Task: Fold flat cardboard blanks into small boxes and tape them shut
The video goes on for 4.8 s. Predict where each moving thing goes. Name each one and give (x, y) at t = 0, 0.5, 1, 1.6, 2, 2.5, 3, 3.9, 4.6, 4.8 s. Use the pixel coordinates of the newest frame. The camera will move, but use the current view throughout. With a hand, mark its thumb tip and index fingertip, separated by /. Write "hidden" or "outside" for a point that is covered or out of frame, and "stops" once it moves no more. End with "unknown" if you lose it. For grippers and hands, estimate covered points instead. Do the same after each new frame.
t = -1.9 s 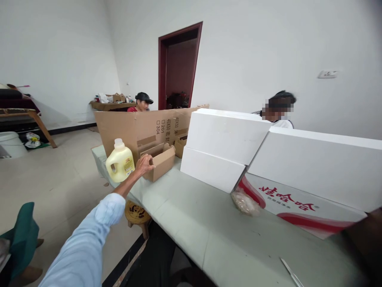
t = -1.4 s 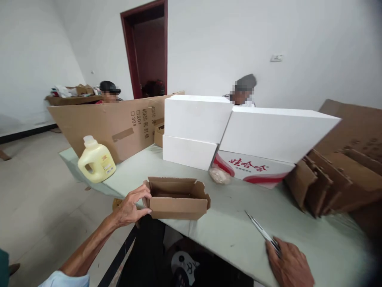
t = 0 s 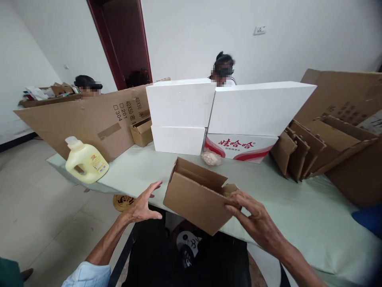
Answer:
small brown cardboard box: (197, 196) (193, 209) (195, 210) (191, 193) stops
white utility knife: (251, 204) (251, 204) (251, 204) (251, 204) (250, 205) (225, 203) (124, 193) (188, 186) (250, 196) (246, 206)
strip of clear tape: hidden (183, 209) (189, 194) (187, 180) (187, 180) (187, 180) (187, 180) (187, 180) hidden hidden
left hand: (160, 214)/(161, 180) (160, 215)/(166, 185) (162, 218)/(176, 187) (170, 210)/(166, 184) (170, 208)/(164, 184) (169, 205)/(163, 184) (169, 207)/(162, 191) (170, 208)/(164, 192) (170, 208)/(165, 191) (171, 210)/(168, 184)
right hand: (227, 203)/(229, 208) (215, 189)/(215, 195) (215, 186)/(219, 194) (259, 214)/(260, 218) (266, 214)/(263, 212) (260, 202)/(259, 208) (220, 192)/(219, 196) (218, 185)/(226, 190) (260, 201)/(262, 204) (254, 210)/(255, 211)

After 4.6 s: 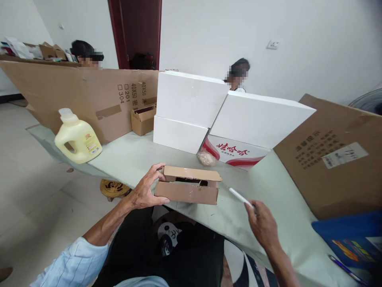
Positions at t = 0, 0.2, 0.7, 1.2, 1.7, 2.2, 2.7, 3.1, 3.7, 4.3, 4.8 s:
small brown cardboard box: (188, 186) (188, 186) (185, 184) (190, 184) (191, 183) (192, 184) (192, 184) (193, 185) (189, 187) (189, 188) (183, 192)
white utility knife: (241, 199) (233, 206) (240, 212) stops
strip of clear tape: hidden hidden hidden hidden hidden hidden (190, 170) (190, 170) hidden hidden (181, 174)
left hand: (167, 199)/(165, 183) (168, 201)/(168, 177) (168, 192)/(171, 175) (182, 185)/(185, 181) (185, 177)/(186, 182) (185, 176)/(186, 182) (187, 179)/(188, 182) (187, 179)/(188, 184) (180, 177)/(183, 179) (185, 179)/(182, 184) (183, 171)/(180, 175)
right hand: (247, 203)/(247, 206) (239, 211)/(238, 211) (206, 190)/(201, 184) (201, 182)/(197, 183) (201, 179)/(197, 182) (198, 179)/(195, 182) (199, 180)/(195, 181) (199, 181)/(196, 184) (201, 187)/(200, 176) (200, 190)/(197, 180) (200, 194)/(198, 186)

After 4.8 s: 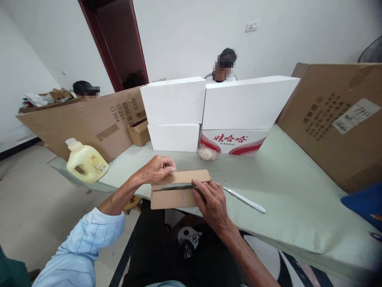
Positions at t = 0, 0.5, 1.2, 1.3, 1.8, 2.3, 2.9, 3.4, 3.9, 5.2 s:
small brown cardboard box: (178, 190) (181, 189) (182, 184) (182, 183) (182, 189) (183, 188) (188, 187) (183, 186) (185, 180) (174, 201)
strip of clear tape: (173, 173) (176, 164) (178, 161) (178, 160) (184, 149) (203, 145) hidden hidden hidden hidden
left hand: (174, 170)/(172, 174) (179, 157)/(173, 160) (183, 154)/(178, 157) (182, 152)/(177, 155) (188, 145)/(181, 147) (202, 144)/(202, 146) (208, 159)/(210, 156) (203, 149)/(208, 144) (163, 175)/(169, 179) (147, 209)/(163, 173)
right hand: (195, 188)/(191, 181) (196, 198)/(192, 191) (196, 196)/(195, 183) (196, 197)/(195, 184) (197, 204)/(195, 193) (197, 208)/(195, 196) (197, 206)/(198, 195) (197, 201)/(196, 189) (203, 178)/(199, 169) (192, 197)/(196, 179)

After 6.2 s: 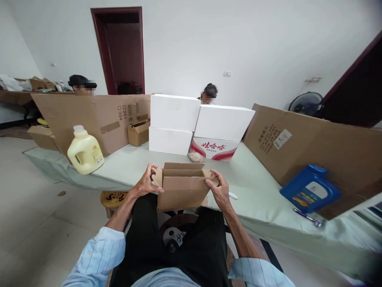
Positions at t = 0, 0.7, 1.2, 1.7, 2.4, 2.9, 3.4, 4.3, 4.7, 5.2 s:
small brown cardboard box: (183, 187) (185, 188) (186, 183) (185, 182) (179, 183) (172, 179) (181, 186) (268, 177) (264, 168) (250, 151)
left hand: (165, 192)/(156, 170) (166, 192)/(154, 168) (171, 172)/(154, 157) (170, 169)/(153, 156) (164, 176)/(164, 163) (196, 203)/(197, 208) (165, 174)/(166, 150) (165, 175)/(163, 173) (170, 183)/(168, 183) (172, 185)/(171, 186)
right hand: (205, 178)/(209, 171) (209, 180)/(216, 170) (205, 186)/(206, 178) (200, 198)/(201, 201) (196, 199)/(193, 196) (193, 201)/(190, 195) (198, 200)/(194, 203) (269, 203)/(268, 214) (266, 186)/(264, 189) (251, 164)/(249, 165)

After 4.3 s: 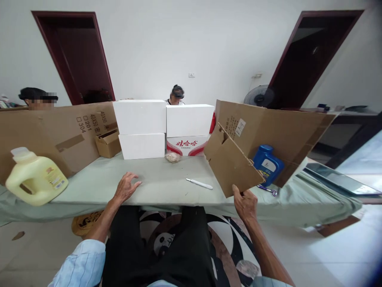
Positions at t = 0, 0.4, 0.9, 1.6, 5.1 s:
small brown cardboard box: (230, 162) (229, 154) (217, 140) stops
small brown cardboard box: (109, 144) (109, 144) (109, 144) (109, 144) (136, 169)
left hand: (140, 181)/(138, 179) (147, 188)/(146, 189) (150, 190)/(149, 191) (150, 190)/(149, 190) (117, 173)/(116, 177)
right hand: (233, 185)/(235, 195) (232, 170)/(232, 173) (220, 153)/(219, 154) (215, 157)/(219, 155) (201, 178)/(203, 179)

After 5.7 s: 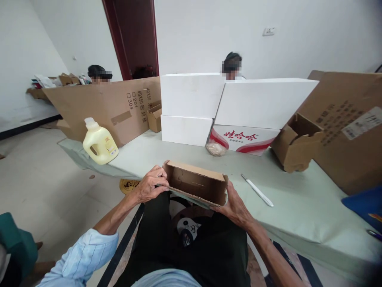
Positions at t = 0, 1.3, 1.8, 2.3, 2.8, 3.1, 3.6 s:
small brown cardboard box: (195, 184) (192, 189) (191, 186) (206, 176) (201, 187) (200, 180) (201, 181)
left hand: (171, 186)/(169, 189) (163, 191)/(164, 193) (161, 190)/(168, 180) (166, 197)/(180, 181) (172, 198)/(179, 167) (174, 195)/(180, 163) (174, 195)/(184, 174)
right hand: (210, 203)/(221, 174) (205, 203)/(214, 178) (205, 204)/(217, 177) (229, 175)/(218, 178) (229, 186)/(218, 191) (241, 189)/(242, 188) (259, 193)/(258, 195)

